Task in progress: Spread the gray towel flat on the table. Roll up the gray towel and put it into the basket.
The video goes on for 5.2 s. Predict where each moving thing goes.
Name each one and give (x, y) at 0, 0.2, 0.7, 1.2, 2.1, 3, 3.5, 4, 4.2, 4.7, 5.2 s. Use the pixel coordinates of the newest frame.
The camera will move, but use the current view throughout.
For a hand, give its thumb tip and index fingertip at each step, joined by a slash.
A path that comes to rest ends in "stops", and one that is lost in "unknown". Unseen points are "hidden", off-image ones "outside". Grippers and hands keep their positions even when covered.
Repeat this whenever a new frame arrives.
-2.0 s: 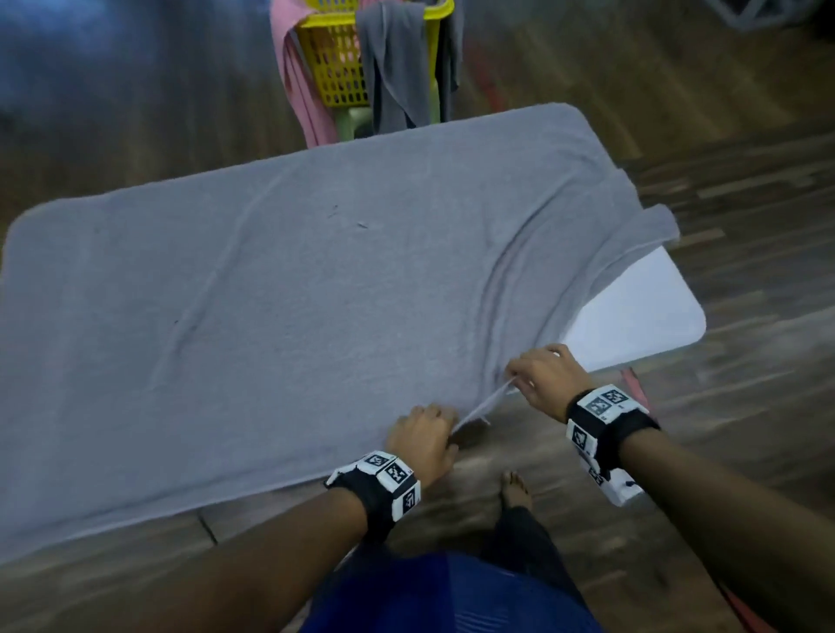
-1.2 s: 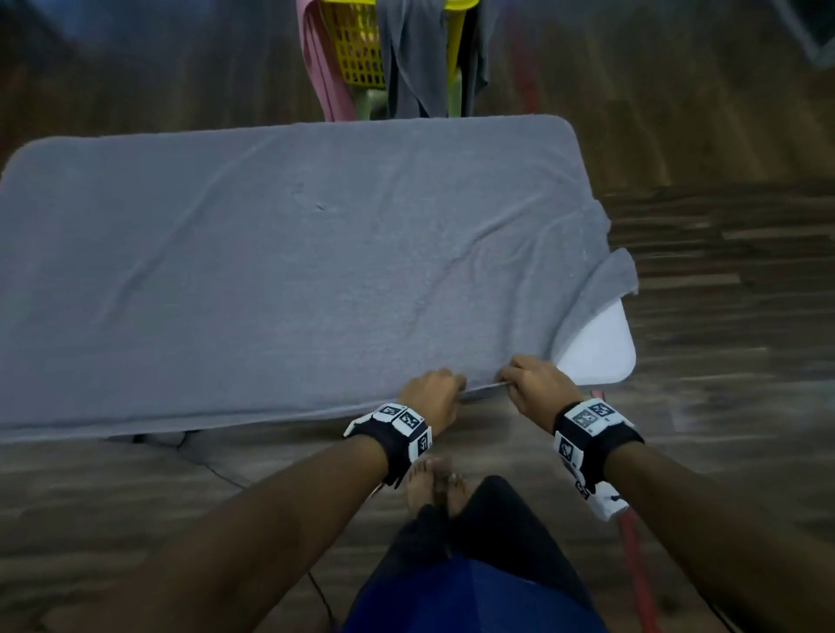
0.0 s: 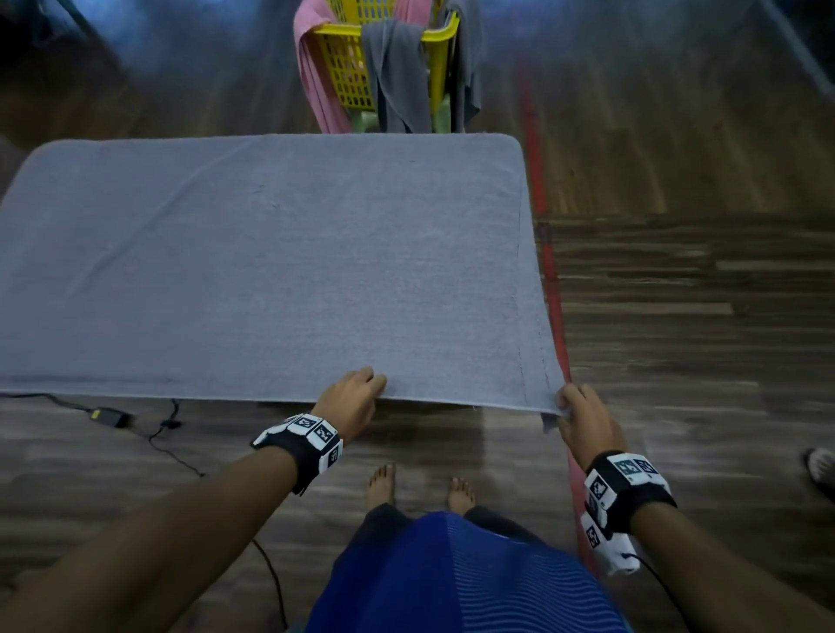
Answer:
gray towel: (274, 261) (272, 258) (275, 244) (266, 219) (335, 206) (362, 216) (311, 258) stops
left hand: (361, 410)/(371, 401) (365, 406)/(373, 400) (373, 331)/(374, 326) (373, 329)/(366, 266) (460, 330)/(452, 267) (475, 336)/(456, 269) (359, 327)/(350, 328) unknown
right hand: (555, 423)/(560, 412) (566, 426)/(559, 413) (465, 294)/(471, 286) (398, 240)/(400, 200) (473, 239)/(475, 203) (484, 253)/(473, 208) (435, 262)/(431, 260) unknown

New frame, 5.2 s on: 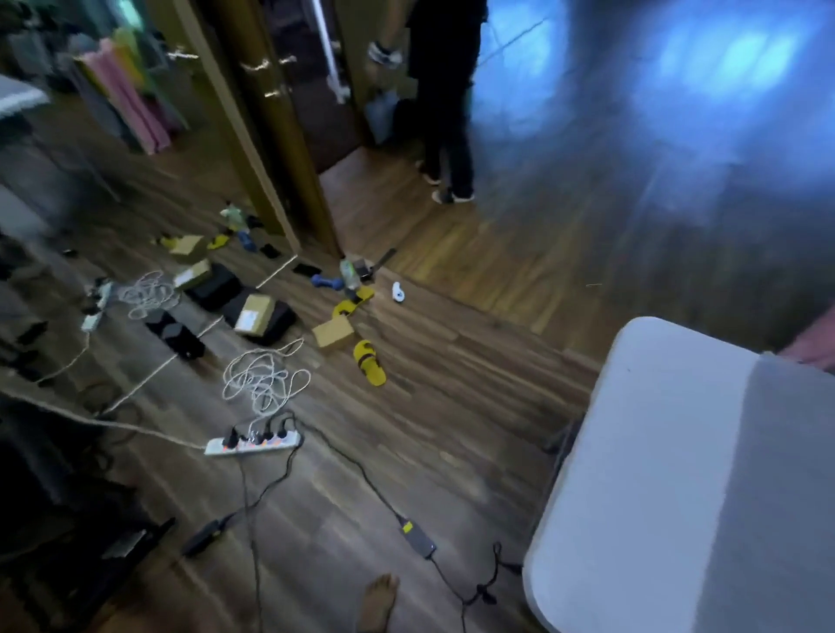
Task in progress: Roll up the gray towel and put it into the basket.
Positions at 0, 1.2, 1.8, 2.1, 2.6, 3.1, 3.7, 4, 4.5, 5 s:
gray towel: (783, 509) (783, 509) outside outside outside outside outside outside outside outside

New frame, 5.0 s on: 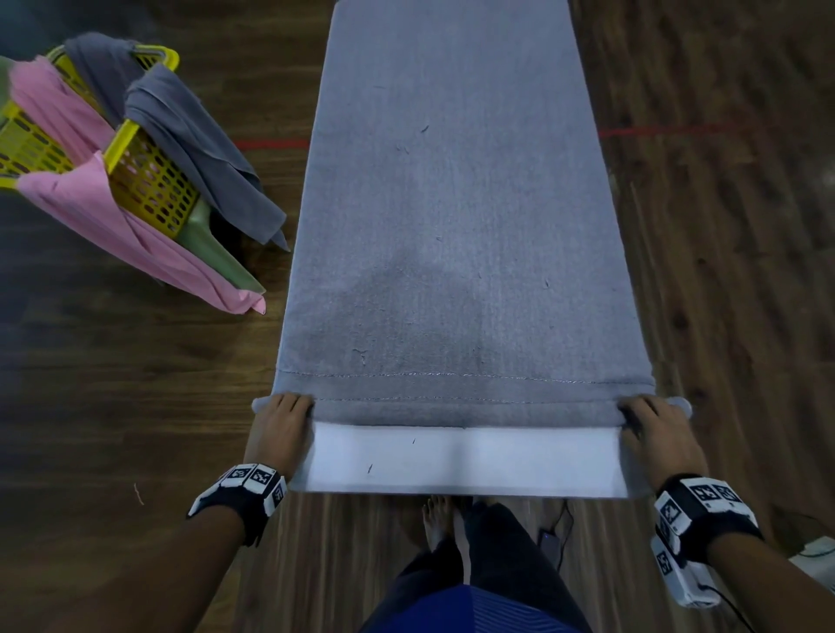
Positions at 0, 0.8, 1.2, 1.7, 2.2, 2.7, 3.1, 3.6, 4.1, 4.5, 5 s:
left hand: (304, 429)/(307, 416) (305, 425)/(309, 410) (304, 411)/(306, 403) (310, 430)/(311, 414) (301, 416)/(309, 390) (311, 396)/(312, 385) (310, 411)/(315, 391) (315, 398)/(323, 366) (312, 386)/(318, 354) (322, 396)/(319, 387) (328, 402)/(326, 392)
right hand: (632, 430)/(625, 415) (624, 423)/(620, 414) (632, 423)/(625, 400) (626, 431)/(623, 409) (623, 406)/(619, 391) (627, 395)/(627, 382) (615, 404)/(609, 383) (614, 383)/(604, 355) (611, 363)/(609, 351) (610, 386)/(603, 367) (606, 400)/(601, 377)

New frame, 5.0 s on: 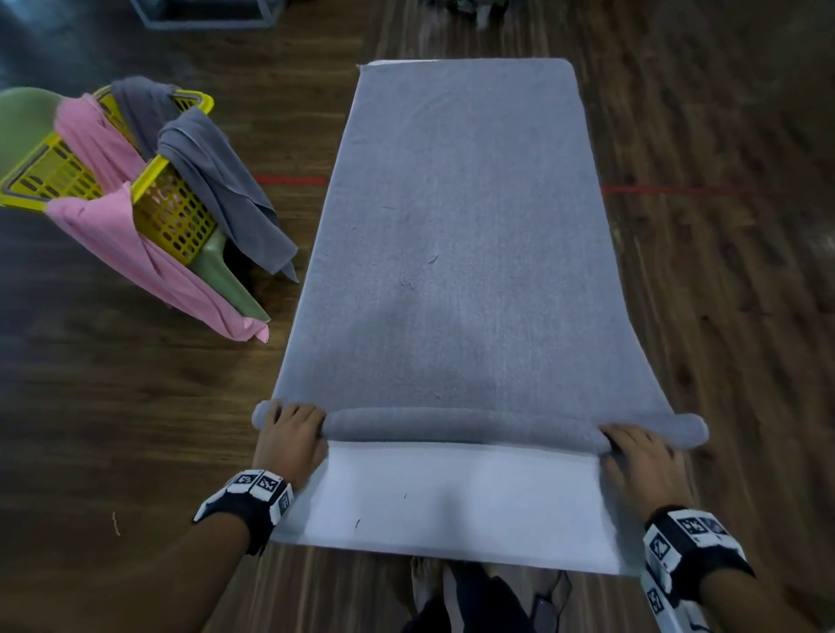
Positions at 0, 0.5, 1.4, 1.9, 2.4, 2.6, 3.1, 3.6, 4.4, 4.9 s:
gray towel: (466, 268) (465, 276) (464, 281) (465, 286) (466, 296) (466, 289) (466, 306) (468, 312) (469, 325) (468, 337)
left hand: (320, 445)/(320, 434) (322, 452)/(320, 437) (317, 437)/(322, 422) (323, 419)/(322, 409) (324, 400)/(322, 399) (335, 423)/(329, 401) (324, 428)/(326, 408) (323, 417)/(326, 405) (326, 416)/(324, 405) (334, 399)/(330, 385)
right hand: (606, 463)/(602, 437) (605, 475)/(601, 445) (607, 444)/(602, 419) (605, 432)/(602, 407) (612, 418)/(605, 397) (586, 435)/(594, 404) (592, 452)/(591, 419) (602, 438)/(595, 411) (594, 438)/(589, 404) (592, 412)/(588, 388)

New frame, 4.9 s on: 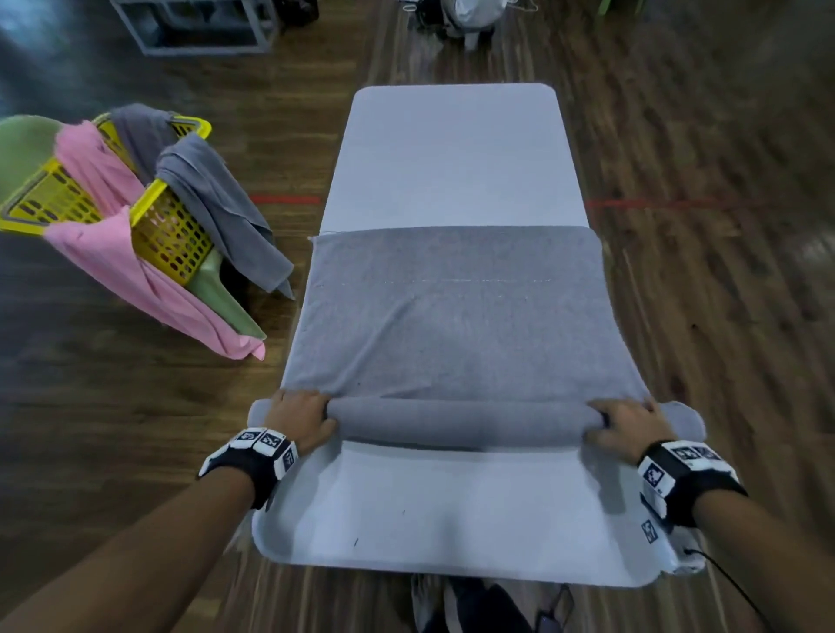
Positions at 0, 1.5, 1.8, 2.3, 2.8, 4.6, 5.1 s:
gray towel: (463, 352) (466, 352) (468, 376) (468, 378) (468, 396) hidden hidden
left hand: (333, 416)/(329, 403) (340, 409)/(332, 372) (330, 384)/(329, 371) (345, 399)/(336, 371) (338, 422)/(335, 391) unknown
right hand: (585, 424)/(581, 400) (566, 406)/(576, 376) (581, 383)/(576, 368) (566, 393)/(576, 367) (566, 424)/(567, 392) unknown

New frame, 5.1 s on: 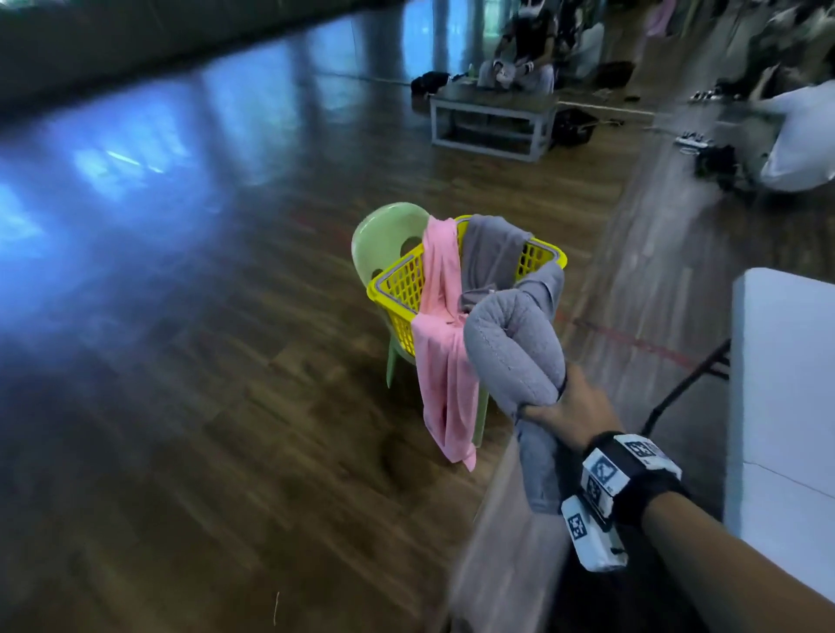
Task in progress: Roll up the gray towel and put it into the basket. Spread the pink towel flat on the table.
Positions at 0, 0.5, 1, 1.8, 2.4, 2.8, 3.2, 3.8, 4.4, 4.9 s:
pink towel: (446, 378) (446, 378) (446, 378) (453, 349) (404, 280) (278, 196) (160, 235) (99, 283) (129, 275) (141, 261)

